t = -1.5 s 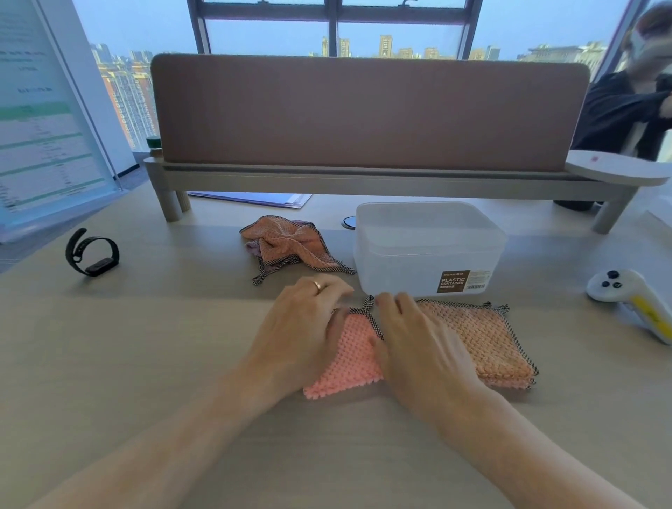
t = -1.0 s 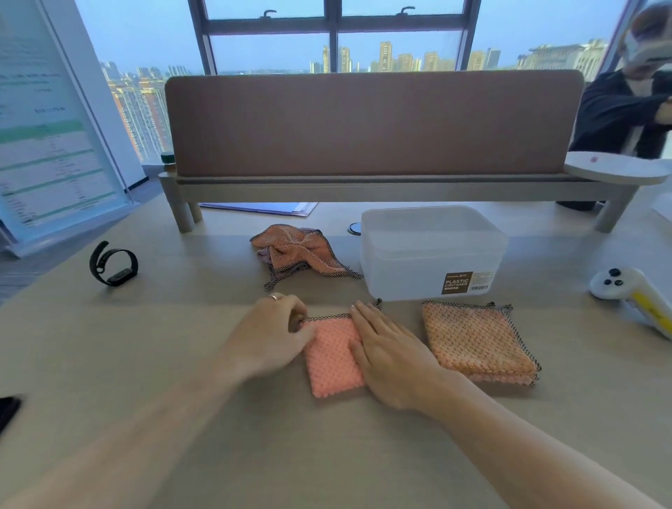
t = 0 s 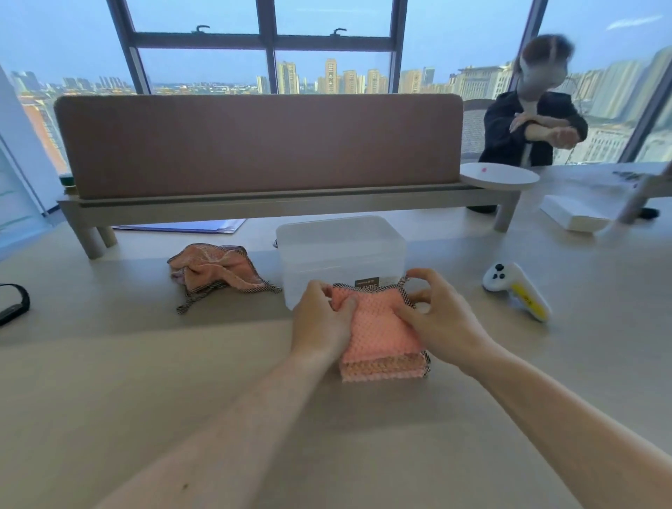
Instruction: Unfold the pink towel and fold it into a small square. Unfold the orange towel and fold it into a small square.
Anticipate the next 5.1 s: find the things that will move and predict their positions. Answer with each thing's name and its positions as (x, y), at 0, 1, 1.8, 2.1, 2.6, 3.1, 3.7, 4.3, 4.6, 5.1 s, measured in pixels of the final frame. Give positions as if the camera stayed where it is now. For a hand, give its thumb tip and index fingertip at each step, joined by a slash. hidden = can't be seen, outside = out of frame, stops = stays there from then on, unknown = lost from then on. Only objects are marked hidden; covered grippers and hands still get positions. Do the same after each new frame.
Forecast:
pink towel: (378, 323) (376, 340) stops
orange towel: (215, 268) (215, 268) (182, 256) (158, 318) (120, 385) (166, 440) (186, 444) (189, 433) (180, 416) (209, 384)
left hand: (355, 291)/(337, 292) (367, 332)/(366, 302) (164, 211)/(179, 211) (165, 247)/(158, 248) (6, 353)/outside (82, 326)/(82, 337) (88, 394)/(100, 351) outside (26, 489)/(29, 495) (120, 369)/(121, 370)
right hand: (393, 299)/(403, 272) (369, 330)/(372, 299) (239, 298)/(254, 254) (108, 346)/(154, 266) (221, 285)/(206, 326) (247, 314)/(246, 329) (203, 388)/(223, 333) (271, 485)/(262, 490) (252, 428)/(247, 440) (254, 345)/(259, 346)

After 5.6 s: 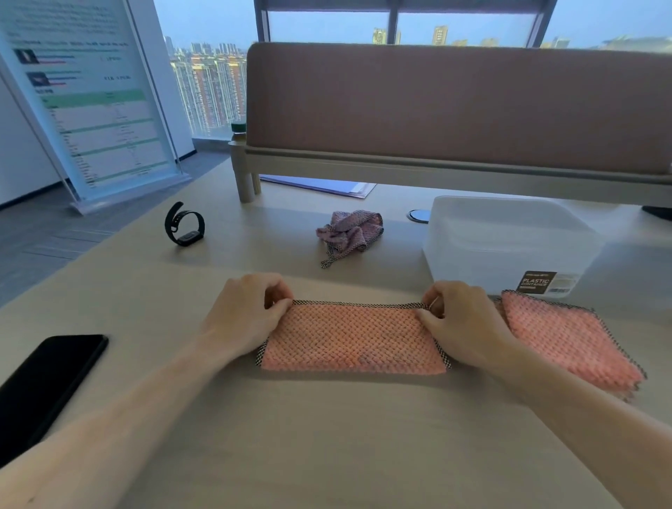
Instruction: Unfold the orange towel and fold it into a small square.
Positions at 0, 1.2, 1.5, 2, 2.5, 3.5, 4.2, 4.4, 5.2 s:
orange towel: (353, 338) (351, 336) (375, 330) (404, 348) (402, 350) (391, 339) (397, 331) (394, 337) (502, 252)
left hand: (290, 302)/(293, 303) (299, 323)/(285, 323) (355, 284)/(339, 273) (434, 320)/(425, 327) (442, 327)/(423, 311) (351, 318)/(338, 287) (407, 310)/(421, 275) (398, 323)/(419, 323) (498, 234)/(513, 196)
right hand: (416, 312)/(420, 309) (334, 361)/(350, 303) (349, 326)/(363, 289) (443, 322)/(453, 331) (453, 361)/(458, 345) (400, 325)/(415, 288) (404, 325)/(415, 287) (405, 326)/(418, 288) (539, 254)/(525, 244)

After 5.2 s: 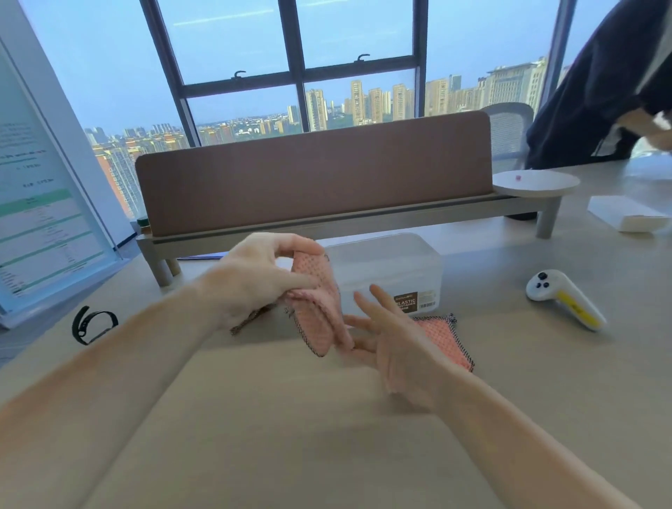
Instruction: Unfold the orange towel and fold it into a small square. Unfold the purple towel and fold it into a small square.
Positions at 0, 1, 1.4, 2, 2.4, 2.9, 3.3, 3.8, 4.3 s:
orange towel: (318, 301) (424, 339) stops
purple towel: (252, 316) (252, 316) (252, 316) (252, 316) (252, 316) (262, 290) (222, 349) (234, 336) (118, 346)
left hand: (318, 287)/(326, 255) (406, 349)/(402, 318) (405, 342)/(398, 316) (421, 338)/(414, 301) (270, 318)/(270, 308) (249, 299)/(246, 298) (234, 292)/(235, 271) (155, 328)/(159, 330) outside
right hand: (349, 295)/(368, 281) (444, 332)/(438, 318) (448, 329)/(438, 316) (425, 324)/(418, 301) (419, 324)/(414, 281) (292, 319)/(291, 298) (232, 305)/(234, 297) (252, 226)/(273, 245) (276, 165)/(275, 174)

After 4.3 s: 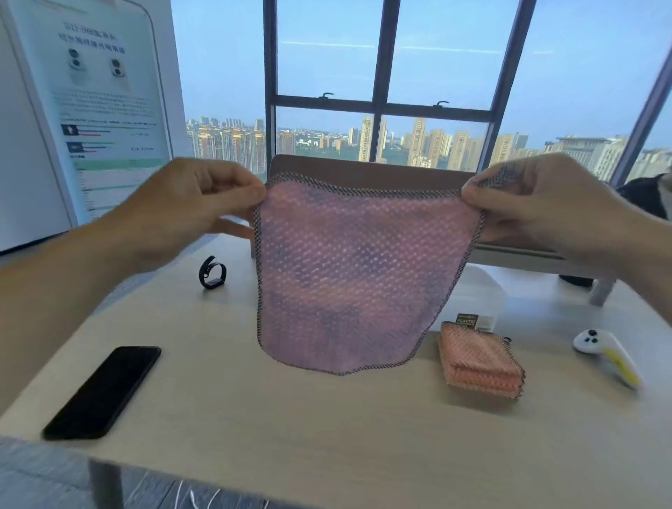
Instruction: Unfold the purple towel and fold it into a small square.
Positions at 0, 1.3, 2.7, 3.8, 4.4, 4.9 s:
purple towel: (357, 273) (336, 370) (333, 355) (327, 338) (327, 338) (323, 351)
left hand: (262, 197)/(268, 205) (313, 380)/(321, 352) (284, 349)/(272, 354) (329, 354)/(325, 324) (299, 344)/(291, 317) (290, 340)/(282, 334)
right hand: (467, 198)/(461, 202) (364, 375)/(363, 351) (374, 337)/(374, 337) (327, 345)/(329, 327) (331, 355)/(340, 315) (322, 360)/(334, 320)

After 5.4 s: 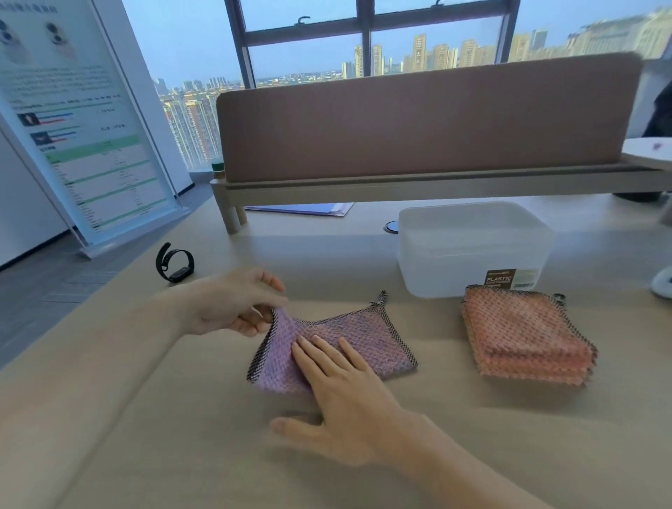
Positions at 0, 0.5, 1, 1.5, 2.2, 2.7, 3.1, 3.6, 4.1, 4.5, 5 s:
purple towel: (331, 346) (363, 348) (371, 338) (368, 345) (371, 346) (357, 344) (357, 344) (356, 346) (357, 343) (358, 339) (426, 253)
left hand: (286, 307)/(282, 301) (365, 319)/(364, 317) (369, 289)/(370, 296) (376, 305)/(357, 308) (374, 290)/(357, 289) (364, 346)/(350, 302) (326, 335)/(304, 340) (343, 338)/(326, 324) (364, 355)/(365, 326) (355, 357)/(359, 312) (423, 255)/(440, 210)
right hand: (271, 417)/(293, 332) (389, 338)/(396, 347) (379, 332)/(390, 350) (397, 340)/(416, 365) (396, 348)/(426, 367) (357, 334)/(365, 297) (358, 334)/(366, 297) (359, 333)/(366, 295) (361, 333)/(367, 295) (361, 331)/(368, 293) (435, 266)/(408, 245)

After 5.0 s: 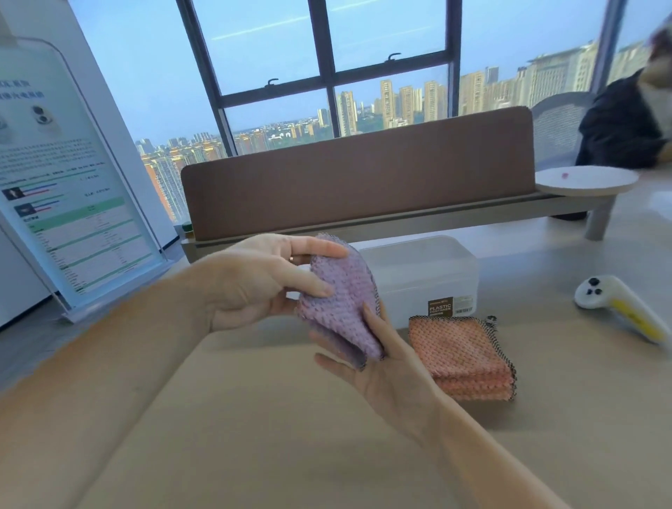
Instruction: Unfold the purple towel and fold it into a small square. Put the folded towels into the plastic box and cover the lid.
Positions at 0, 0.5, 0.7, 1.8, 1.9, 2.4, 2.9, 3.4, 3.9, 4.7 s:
pink towel: (472, 384) (472, 384) (472, 384) (472, 384) (472, 384) (445, 417) (407, 465) stops
orange towel: (460, 348) (460, 348) (460, 348) (460, 348) (460, 348) (445, 408) (401, 456) stops
purple towel: (341, 299) (469, 304) (477, 321) (459, 340) (458, 340) (433, 365) (393, 403) stops
pre-folded stack of orange and pink towels: (476, 396) (476, 396) (476, 396) (476, 396) (476, 396) (448, 428) (406, 478) stops
translucent plastic box: (420, 287) (420, 287) (420, 287) (420, 287) (420, 287) (420, 287) (420, 287) (412, 289) (369, 328) (377, 333)
translucent plastic lid: (417, 258) (417, 258) (417, 258) (417, 258) (417, 258) (417, 258) (417, 258) (409, 260) (365, 294) (366, 268)
left hand: (331, 304)/(350, 262) (444, 314)/(448, 284) (455, 336)/(456, 304) (442, 353)/(430, 322) (444, 336)/(425, 309) (420, 388)/(410, 357) (374, 397)/(360, 371) (347, 263)/(377, 273) (296, 302)/(326, 296) (309, 257)/(326, 257)
right hand: (350, 309)/(341, 289) (491, 301)/(484, 260) (498, 324)/(486, 296) (482, 340)/(473, 311) (481, 338)/(483, 298) (456, 375)/(458, 337) (419, 386)/(431, 354) (475, 250)/(450, 266) (431, 290)/(423, 290) (425, 233)/(405, 245)

